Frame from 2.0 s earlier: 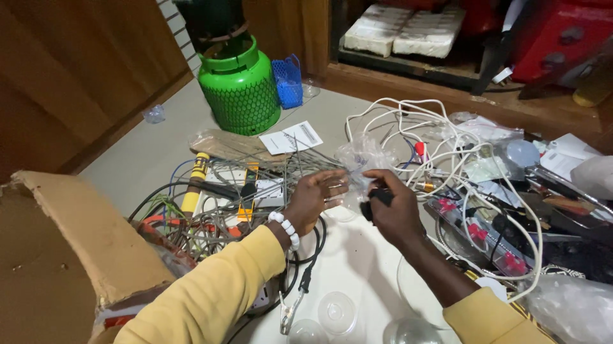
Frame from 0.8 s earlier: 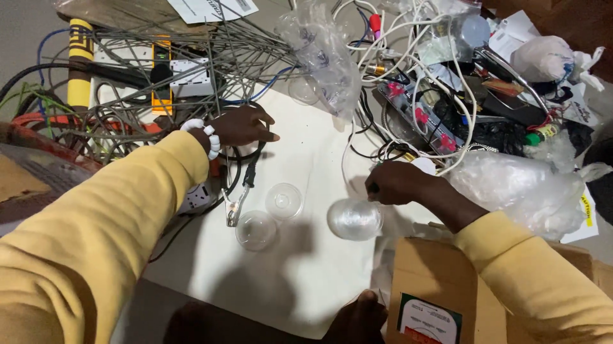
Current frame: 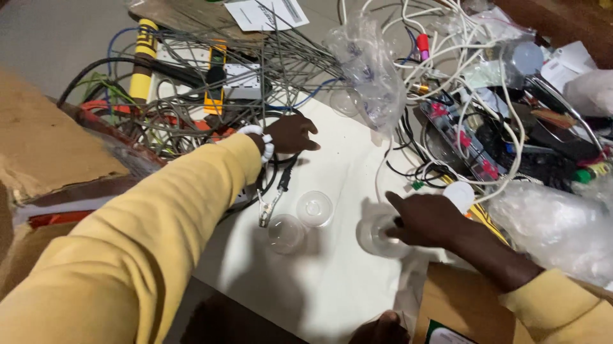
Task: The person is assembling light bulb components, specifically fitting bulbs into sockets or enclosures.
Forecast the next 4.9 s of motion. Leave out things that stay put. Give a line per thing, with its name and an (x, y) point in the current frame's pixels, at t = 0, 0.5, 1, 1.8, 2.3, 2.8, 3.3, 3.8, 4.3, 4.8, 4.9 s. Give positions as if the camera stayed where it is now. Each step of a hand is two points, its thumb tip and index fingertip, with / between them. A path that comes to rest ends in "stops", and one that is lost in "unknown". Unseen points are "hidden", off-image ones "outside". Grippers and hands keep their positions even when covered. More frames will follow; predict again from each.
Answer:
black cloth: (398, 223) (301, 197) (354, 135) (276, 34) (278, 33) outside outside outside outside outside outside
clear plastic bulb dome: (314, 207) (297, 212) (327, 112) (295, 70) (272, 40) outside (277, 3) outside outside outside outside
left hand: (317, 148)/(312, 132) (315, 147)/(311, 132) (322, 78)/(344, 103) (277, 48)/(276, 40) outside/(284, 6) outside outside outside outside outside outside
right hand: (389, 241)/(392, 198) (307, 237)/(301, 203) (340, 114)/(338, 82) (278, 28)/(282, 21) (269, 76)/(283, 1) (304, 86)/(268, 0) (292, 33)/outside outside (255, 34)/outside (269, 57)/outside (272, 69)/outside

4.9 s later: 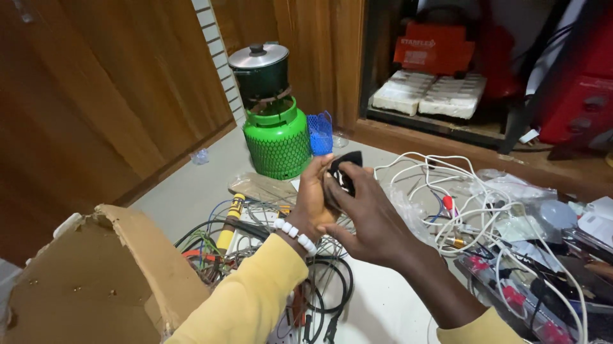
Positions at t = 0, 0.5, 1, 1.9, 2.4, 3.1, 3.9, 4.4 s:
black cloth: (344, 172) (348, 167) (347, 180) (349, 177) (344, 187) (352, 173) (338, 184) (341, 201)
left hand: (325, 154)/(343, 163) (329, 150)/(348, 153) (331, 159)/(347, 153) (334, 161)/(353, 155) (329, 158)/(364, 163) (323, 153)/(345, 152) (325, 158)/(341, 153) (322, 160)/(342, 158)
right hand: (325, 233)/(328, 177) (335, 236)/(335, 172) (328, 234)/(350, 168) (328, 239)/(354, 164) (330, 242)/(330, 187) (347, 232)/(335, 172) (336, 213)/(328, 175) (332, 224)/(330, 171)

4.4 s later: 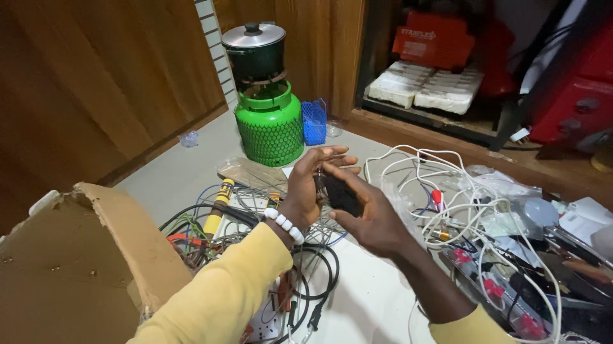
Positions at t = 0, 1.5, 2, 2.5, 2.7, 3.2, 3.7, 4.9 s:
black cloth: (340, 194) (350, 175) (364, 177) (391, 158) (366, 175) (390, 173) (353, 192) (392, 163)
clear plastic bulb dome: (324, 186) hidden (350, 172) (363, 174) (349, 165) (357, 167) (339, 184) (368, 168)
left hand: (322, 151)/(342, 150) (343, 158)/(355, 157) (351, 153)/(367, 155) (361, 167)/(371, 163) (348, 159)/(358, 149) (332, 159)/(345, 150) (327, 148)/(342, 154) (338, 153)/(344, 160)
right hand: (330, 216)/(330, 162) (353, 186)/(348, 150) (366, 181)/(372, 147) (386, 154)/(379, 141) (368, 180)/(378, 147) (395, 171)/(386, 162) (350, 205)/(351, 171) (364, 176)/(381, 154)

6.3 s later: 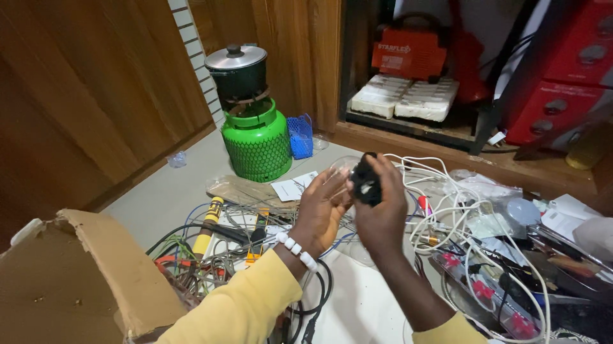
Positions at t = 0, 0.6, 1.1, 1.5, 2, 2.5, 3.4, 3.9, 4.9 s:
black cloth: (365, 181) (358, 172) (352, 181) (359, 183) (347, 181) (339, 194) (332, 187) (344, 187) (355, 189)
clear plastic bulb dome: (344, 178) (340, 169) (330, 179) (332, 168) (322, 178) (324, 183) (326, 185) (327, 186) (338, 197)
left hand: (341, 174)/(340, 165) (336, 174)/(336, 156) (323, 162)/(327, 160) (320, 162)/(322, 139) (303, 158)/(328, 149) (313, 159)/(341, 155) (306, 156)/(338, 161) (307, 156)/(349, 166) (310, 153)/(357, 171)
right hand: (347, 186)/(370, 161) (357, 180)/(358, 148) (347, 185)/(355, 157) (343, 185)/(357, 163) (345, 189)/(358, 154) (337, 200)/(351, 162) (336, 213)/(333, 175) (340, 194)/(341, 166) (352, 185)/(349, 166)

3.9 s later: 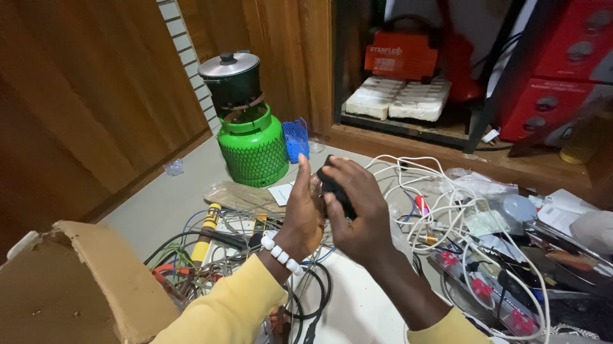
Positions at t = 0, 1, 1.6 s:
clear plastic bulb dome: (319, 188) (330, 199) hidden
right hand: (331, 195)/(331, 168) (343, 186)/(339, 168) (323, 222)/(314, 200)

